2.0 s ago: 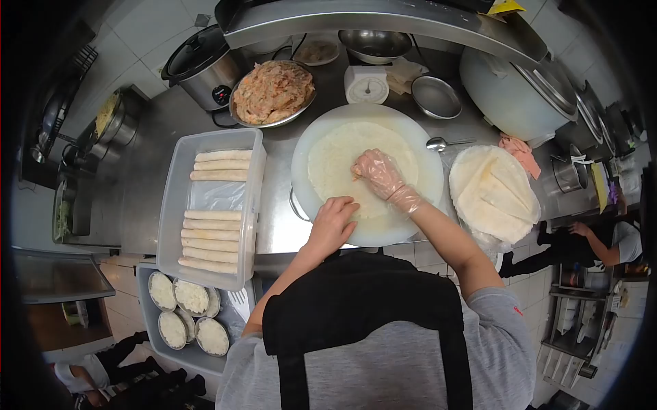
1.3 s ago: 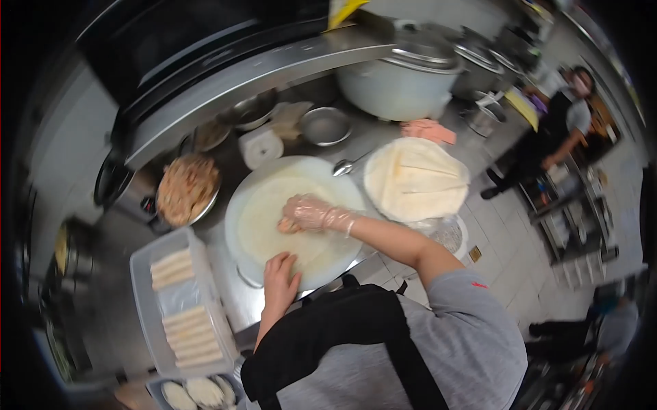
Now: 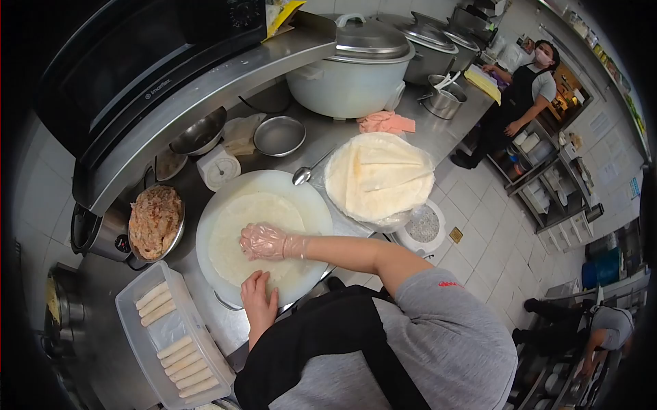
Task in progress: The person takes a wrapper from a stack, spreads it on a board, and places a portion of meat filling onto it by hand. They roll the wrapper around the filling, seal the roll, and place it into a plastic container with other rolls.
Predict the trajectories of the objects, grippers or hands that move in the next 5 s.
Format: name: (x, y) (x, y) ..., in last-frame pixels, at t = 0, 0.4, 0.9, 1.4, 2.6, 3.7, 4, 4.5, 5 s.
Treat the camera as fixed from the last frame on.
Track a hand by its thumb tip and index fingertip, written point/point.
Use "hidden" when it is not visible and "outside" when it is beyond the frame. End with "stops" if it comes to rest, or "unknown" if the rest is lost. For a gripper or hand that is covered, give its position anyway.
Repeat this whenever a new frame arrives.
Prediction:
portion of pink meat filling: (253, 244) (251, 244) (262, 244) (260, 248) (253, 247) (247, 259) stops
left hand: (275, 291)/(266, 274) (280, 281)/(277, 275) (294, 280)/(291, 270) (290, 295)/(282, 275) (290, 294)/(280, 276) (271, 296)/(254, 281) (270, 298)/(255, 282) (267, 299)/(254, 286) (244, 286)/(211, 272)
right hand: (250, 260)/(249, 245) (245, 237)/(241, 215) (267, 227)/(261, 217) (282, 262)/(254, 252) (257, 257)/(255, 243) (253, 259)/(244, 248) (248, 266)/(245, 255) (245, 274)/(231, 261) (252, 283)/(224, 274)

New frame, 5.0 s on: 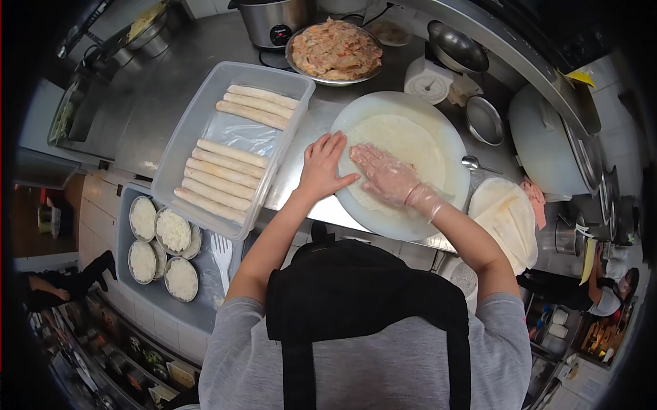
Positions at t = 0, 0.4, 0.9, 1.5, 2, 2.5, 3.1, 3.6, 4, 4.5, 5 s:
right hand: (365, 184)/(355, 152) (360, 175)/(352, 151) (362, 164)/(367, 155) (381, 174)/(380, 157) (379, 174)/(381, 155) (384, 175)/(388, 159) (395, 172)/(399, 155) (397, 181)/(402, 162) (399, 173)/(402, 159) (386, 177)/(394, 163) (401, 180)/(407, 166)

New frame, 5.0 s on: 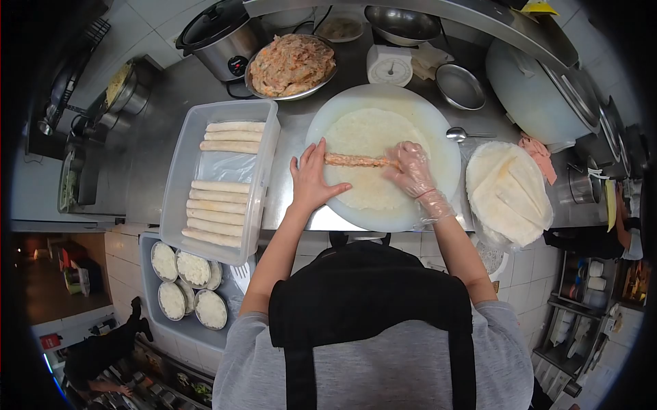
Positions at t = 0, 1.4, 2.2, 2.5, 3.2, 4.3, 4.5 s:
right hand: (385, 171)/(387, 156) (402, 172)/(403, 156) (414, 178)/(415, 158) (417, 171)/(416, 157) (401, 171)/(400, 154) (332, 163)/(334, 157) (328, 163)/(330, 156)

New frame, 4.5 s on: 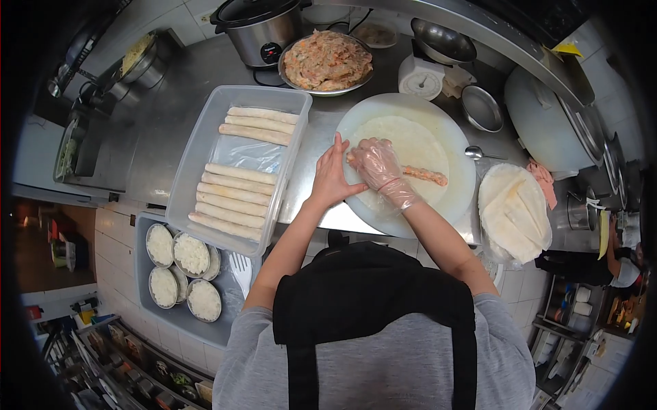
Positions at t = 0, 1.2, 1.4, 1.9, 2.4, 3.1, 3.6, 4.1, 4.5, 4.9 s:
thin round spring roll wrapper: (398, 165) (398, 165) (398, 165) (401, 153) (396, 143) (394, 149) (393, 149) (390, 151) (390, 152) (395, 152)
left hand: (365, 187)/(335, 132) (364, 186)/(345, 135) (384, 213)/(389, 186) (408, 175)/(408, 173) (398, 171)/(403, 150) (433, 179)/(433, 164) (414, 172)/(411, 158) (368, 167)/(366, 153) (380, 168)/(377, 157) (390, 171)/(388, 160)
right hand: (355, 163)/(357, 157) (435, 186)/(435, 169) (438, 186)/(439, 168) (428, 193)/(434, 165) (422, 143)/(425, 137) (414, 128)/(420, 136) (412, 132)/(424, 140) (386, 125)/(391, 123) stops

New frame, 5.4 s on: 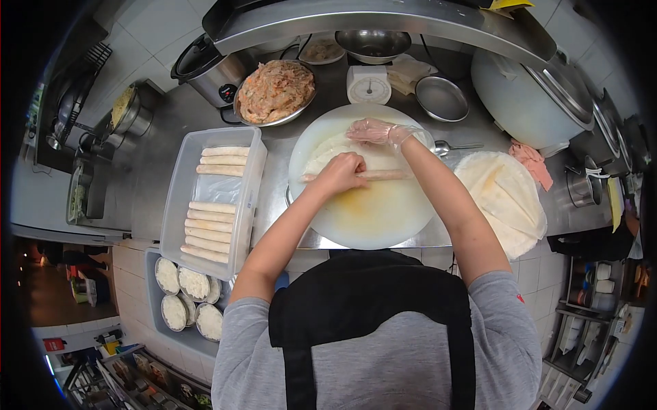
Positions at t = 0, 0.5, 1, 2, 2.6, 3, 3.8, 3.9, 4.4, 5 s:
thin round spring roll wrapper: (356, 164) (354, 165) (352, 165) (352, 162) (352, 162) (353, 157) (356, 161) (356, 178) stops
left hand: (365, 185)/(359, 173) (392, 184)/(385, 172) (390, 186)/(385, 172) (347, 180)/(351, 164) (363, 178)/(370, 164) (360, 171)/(370, 158) (353, 169)/(364, 158) (354, 187)/(365, 175) (371, 216)/(362, 182) (370, 213)/(357, 181)
right hand: (344, 139)/(352, 141) (348, 133)/(351, 140) (363, 143)/(359, 136) (386, 174)/(382, 168) (384, 166)/(382, 163) (381, 167)/(377, 159) (378, 167)/(376, 159) (380, 183)/(378, 175) (419, 109)/(419, 108) (397, 141)/(407, 129)

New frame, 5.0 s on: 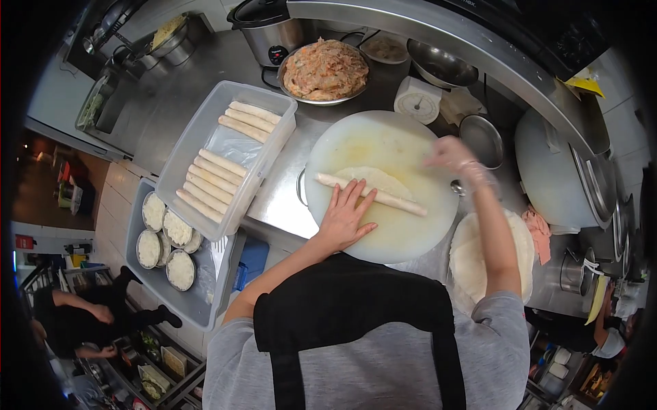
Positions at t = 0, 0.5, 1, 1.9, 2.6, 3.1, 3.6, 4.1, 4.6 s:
thin round spring roll wrapper: (373, 192) (371, 191) (372, 191) (368, 191) (366, 192) (369, 192) (372, 192) (381, 185) (384, 179)
left hand: (375, 225)/(375, 190) (375, 224)/(374, 189) (375, 223)/(369, 186) (370, 230)/(364, 194) (370, 231)/(364, 193) (370, 231)/(364, 193) (370, 231)/(378, 199) (374, 201)/(385, 179) (365, 184)/(380, 169)
right hand: (426, 166)/(439, 158) (407, 195)/(415, 179) (467, 143)/(478, 138) (376, 172)/(387, 159) (358, 172)/(375, 157) (392, 181)/(409, 171) (419, 202)/(433, 197) (399, 192)/(398, 190) (387, 190)/(391, 188)

